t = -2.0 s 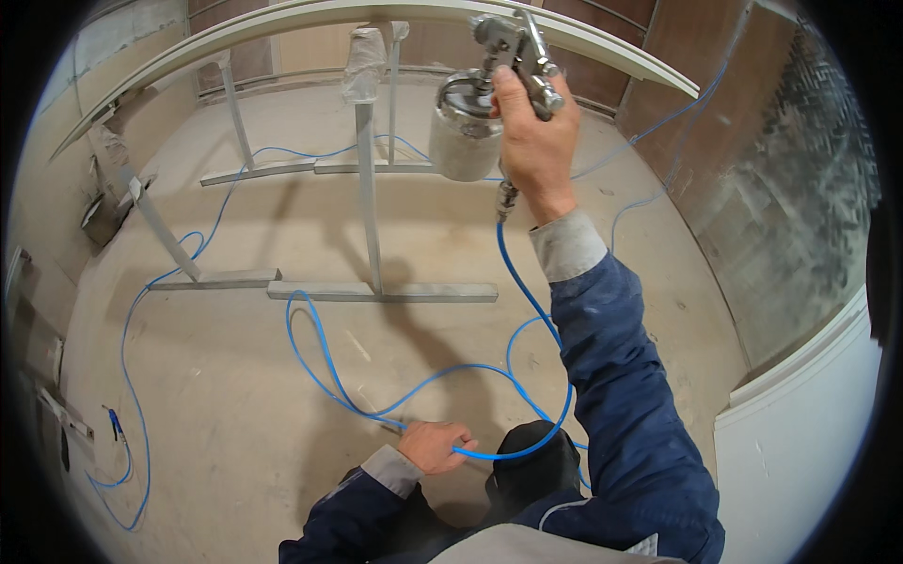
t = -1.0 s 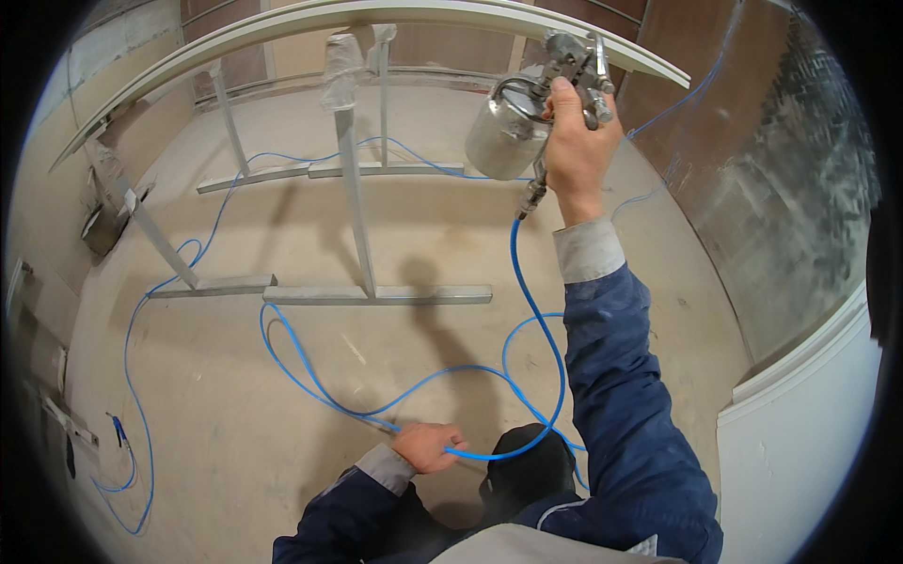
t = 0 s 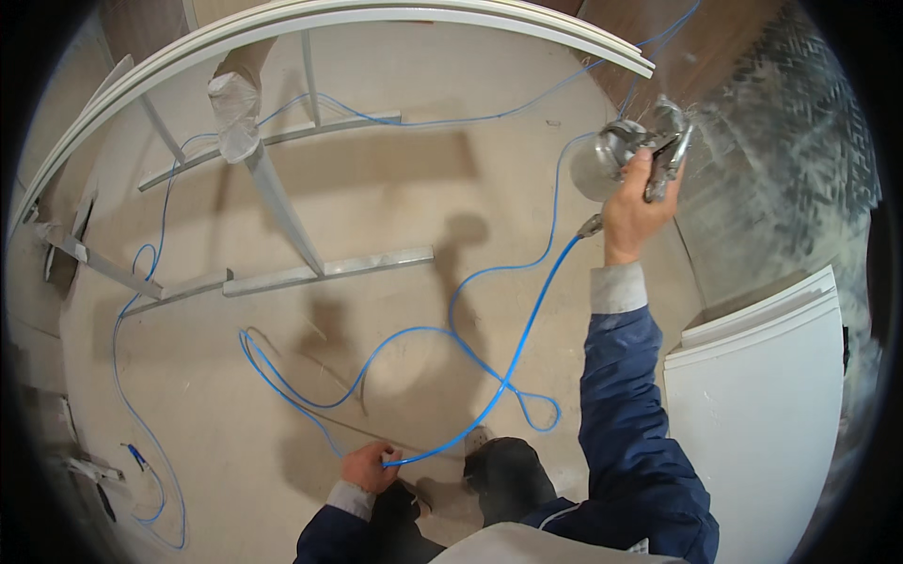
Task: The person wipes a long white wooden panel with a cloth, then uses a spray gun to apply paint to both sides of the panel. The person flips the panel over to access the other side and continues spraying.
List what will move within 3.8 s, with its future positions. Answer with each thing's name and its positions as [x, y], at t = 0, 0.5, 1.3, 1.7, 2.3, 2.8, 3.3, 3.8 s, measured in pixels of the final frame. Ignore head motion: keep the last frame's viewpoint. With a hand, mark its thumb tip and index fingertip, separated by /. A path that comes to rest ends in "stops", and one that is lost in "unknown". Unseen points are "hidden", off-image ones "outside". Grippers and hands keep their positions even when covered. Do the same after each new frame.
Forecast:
metal spray gun with paint cup: [635, 149] [385, 135] [80, 224] [71, 229] [109, 205] [44, 255] [28, 267] hidden
blue air hose: [514, 364] [381, 445] [267, 471] [260, 472] [223, 468] [161, 461] [138, 449] [131, 458]
left hand: [400, 457]/[391, 455] outside outside outside [169, 543]/[168, 541] [127, 522]/[127, 520] [125, 524]/[123, 521] [128, 534]/[127, 533]
right hand: [640, 150]/[661, 138] [377, 147]/[429, 110] [82, 240]/[83, 196] [75, 249]/[79, 201] [104, 218]/[116, 175] [46, 270]/[41, 240] unknown

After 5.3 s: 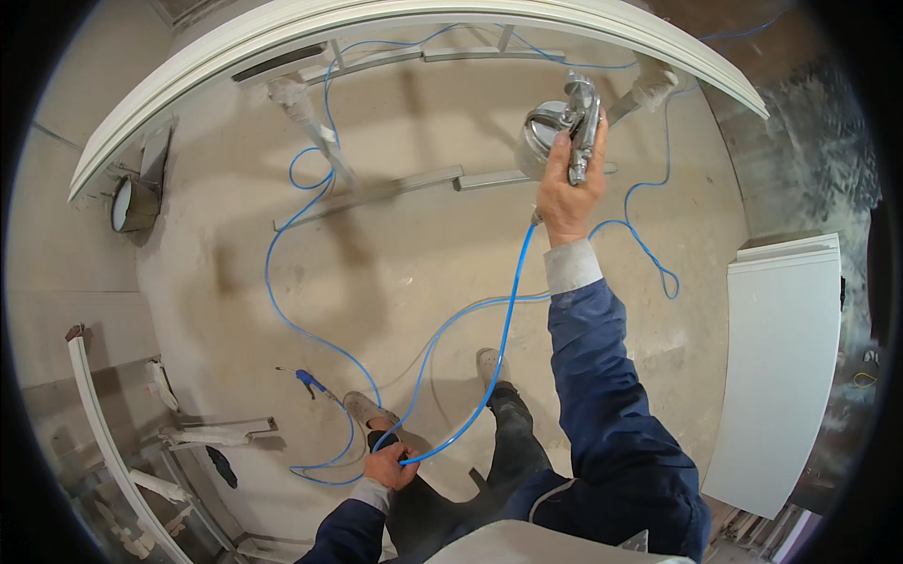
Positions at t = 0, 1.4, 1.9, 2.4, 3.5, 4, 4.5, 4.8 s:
metal spray gun with paint cup: [564, 128] [136, 215] [98, 240] [80, 257] [92, 236] [126, 201] [198, 159] [275, 127]
blue air hose: [499, 364] [337, 367] [282, 356] [239, 345] [254, 346] [299, 352] [376, 365] [423, 370]
left hand: [419, 457]/[411, 456] [326, 480]/[324, 477] [304, 474]/[305, 473] [279, 465]/[283, 466] [294, 460]/[298, 460] [326, 472]/[327, 472] [364, 481]/[362, 478] [392, 483]/[387, 478]
right hand: [558, 138]/[592, 112] [143, 221]/[127, 194] [105, 244]/[88, 226] [83, 260]/[69, 245] [98, 241]/[79, 226] [134, 209]/[111, 187] [205, 176]/[186, 138] [272, 142]/[269, 97]

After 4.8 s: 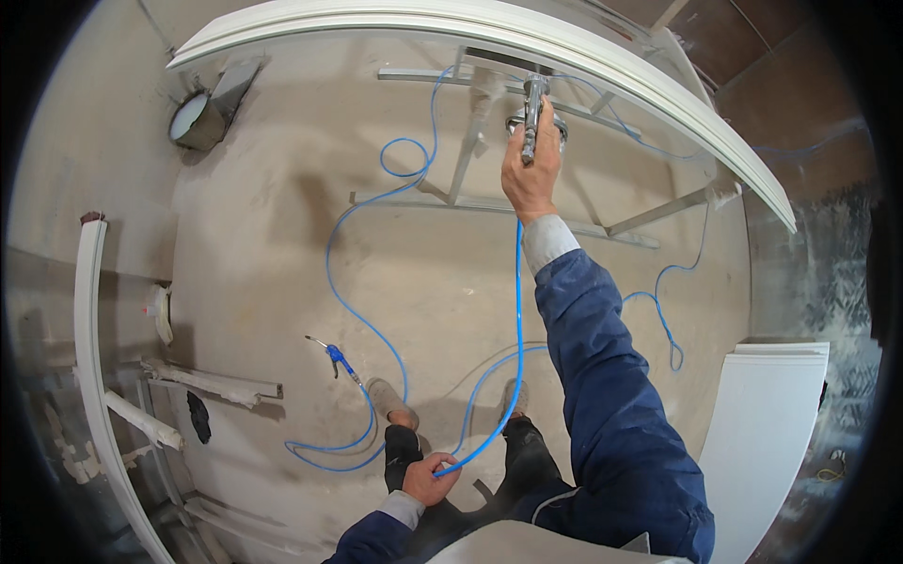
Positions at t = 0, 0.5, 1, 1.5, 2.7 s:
metal spray gun with paint cup: [535, 120] [709, 209] [785, 285] [740, 292] [635, 273]
blue air hose: [519, 367] [608, 379] [704, 363] [682, 387] [563, 321]
left hand: [460, 469]/[454, 465] [512, 466]/[505, 462] [499, 381]/[487, 367] [592, 298]/[581, 297] [558, 401]/[518, 359]
right hand: [520, 129]/[546, 96] [710, 202]/[728, 191] [801, 286]/[799, 275] [755, 293]/[753, 294] [638, 290]/[638, 288]

